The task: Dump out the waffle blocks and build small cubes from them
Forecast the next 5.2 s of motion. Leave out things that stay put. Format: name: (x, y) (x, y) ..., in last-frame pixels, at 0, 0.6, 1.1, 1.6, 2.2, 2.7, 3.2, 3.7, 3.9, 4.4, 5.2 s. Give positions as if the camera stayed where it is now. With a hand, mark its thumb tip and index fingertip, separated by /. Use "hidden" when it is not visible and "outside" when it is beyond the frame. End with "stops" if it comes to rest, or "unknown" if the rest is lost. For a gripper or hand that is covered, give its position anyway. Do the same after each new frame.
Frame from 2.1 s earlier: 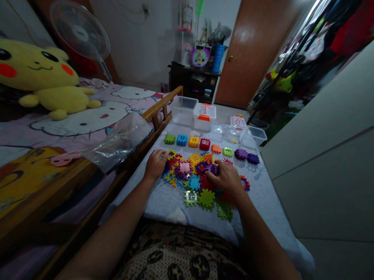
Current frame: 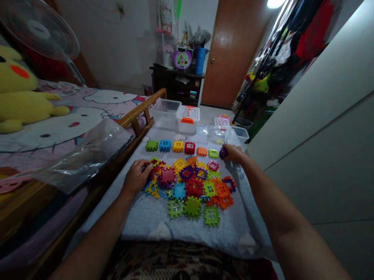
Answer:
dark purple waffle block: (228, 184) (228, 184) (227, 178) hidden hidden (216, 173) (217, 173) (217, 172) (218, 172) (231, 170) (231, 169)
dark purple waffle block: (202, 173) (202, 173) (202, 173) (202, 173) (204, 173) (220, 166) (216, 170) (217, 170) (217, 168) (231, 168) (231, 168)
right hand: (225, 159)/(221, 149) (232, 176)/(232, 175) (232, 179)/(228, 175) (211, 174)/(210, 176) (201, 179)/(200, 166) (220, 171)/(221, 160) (216, 178)/(214, 165) (214, 177)/(214, 163) (217, 175)/(217, 162) (229, 173)/(231, 161) (231, 174)/(232, 165)

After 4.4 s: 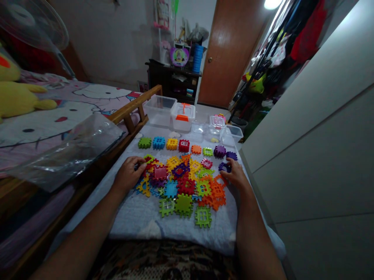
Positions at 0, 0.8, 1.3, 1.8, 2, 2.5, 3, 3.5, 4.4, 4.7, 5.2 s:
dark purple waffle block: (225, 168) (225, 167) (231, 157) (231, 156) (231, 156) hidden hidden hidden hidden hidden hidden
dark purple waffle block: (225, 166) (225, 166) (231, 155) stops
red waffle block: (186, 186) (186, 186) (186, 186) (186, 186) (186, 186) (186, 186) (186, 186) (185, 183) (207, 162) stops
right hand: (222, 171)/(224, 159) (225, 172)/(225, 164) (235, 159)/(233, 151) (233, 162)/(230, 149) (233, 162)/(230, 148) (211, 165)/(208, 162) (191, 167)/(184, 160) (184, 186)/(188, 179) (209, 156)/(211, 156) (210, 156)/(212, 157) (206, 166)/(208, 159)

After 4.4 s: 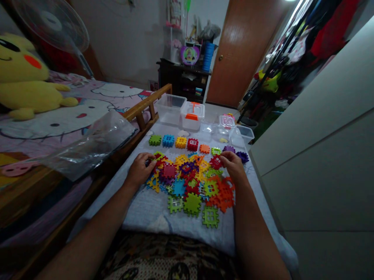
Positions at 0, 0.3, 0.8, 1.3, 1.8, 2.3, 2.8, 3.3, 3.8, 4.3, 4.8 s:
red waffle block: (216, 163) (216, 164) (216, 163) (215, 161) (205, 148) (192, 142) (191, 142) (193, 142) stops
right hand: (219, 156)/(220, 156) (219, 157)/(221, 157) (214, 166)/(216, 159) (213, 164)/(216, 161) (204, 155)/(204, 146) (192, 146)/(193, 138) (190, 150)/(190, 136) (192, 149)/(192, 134) (203, 165)/(196, 161) (209, 164)/(206, 166) (223, 161)/(220, 159)

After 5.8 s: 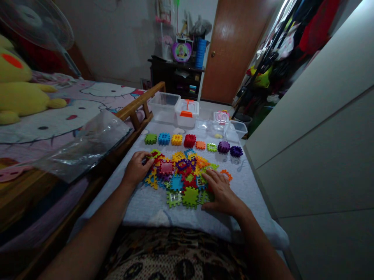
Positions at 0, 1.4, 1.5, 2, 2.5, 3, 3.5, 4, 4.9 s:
orange waffle block: (226, 176) hidden hidden (225, 178) (226, 171) (225, 168) stops
orange window waffle block: hidden hidden hidden hidden (224, 177) (225, 177) (227, 175) (238, 174) (228, 165)
blue window waffle block: (200, 181) (200, 172) stops
right hand: (203, 208)/(200, 174) (207, 172)/(201, 163) (219, 170)/(214, 163) (225, 182)/(221, 177) (228, 167)/(227, 161) (225, 176)/(230, 175) (230, 171)/(233, 171) (235, 172)/(235, 172) (225, 170)/(227, 161)

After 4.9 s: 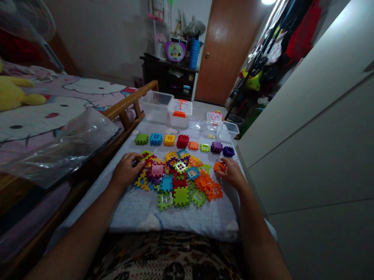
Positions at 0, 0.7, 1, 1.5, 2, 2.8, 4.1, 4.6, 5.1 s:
orange waffle block: (220, 168) (220, 168) (218, 164) (195, 146) (194, 146) hidden hidden hidden hidden
orange window waffle block: (220, 166) (220, 166) (218, 163) (194, 144) stops
light green waffle block: (206, 168) (206, 168) (206, 168) (206, 168) (206, 168) hidden (212, 162) (213, 166) (214, 166)
right hand: (218, 170)/(219, 161) (217, 172)/(219, 166) (216, 167)/(217, 161) (194, 149)/(196, 142) (194, 149)/(194, 139) (200, 175)/(198, 169) (214, 161)/(217, 161) (215, 170)/(213, 167) (182, 171)/(187, 163)

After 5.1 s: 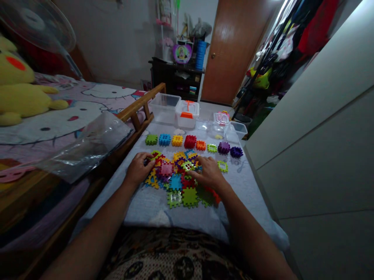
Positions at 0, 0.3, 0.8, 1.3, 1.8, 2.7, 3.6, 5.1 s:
light green window waffle block: (188, 166) (189, 166) (223, 164) (223, 165) (222, 165) (212, 145) stops
light green waffle block: (222, 166) (222, 166) (222, 166) (222, 168) (223, 166) (211, 147) hidden hidden
right hand: (190, 171)/(195, 163) (186, 170)/(190, 161) (226, 171)/(224, 160) (223, 172)/(222, 161) (223, 172)/(221, 160) (213, 150)/(212, 143) (217, 178)/(215, 170) (225, 165)/(225, 164)

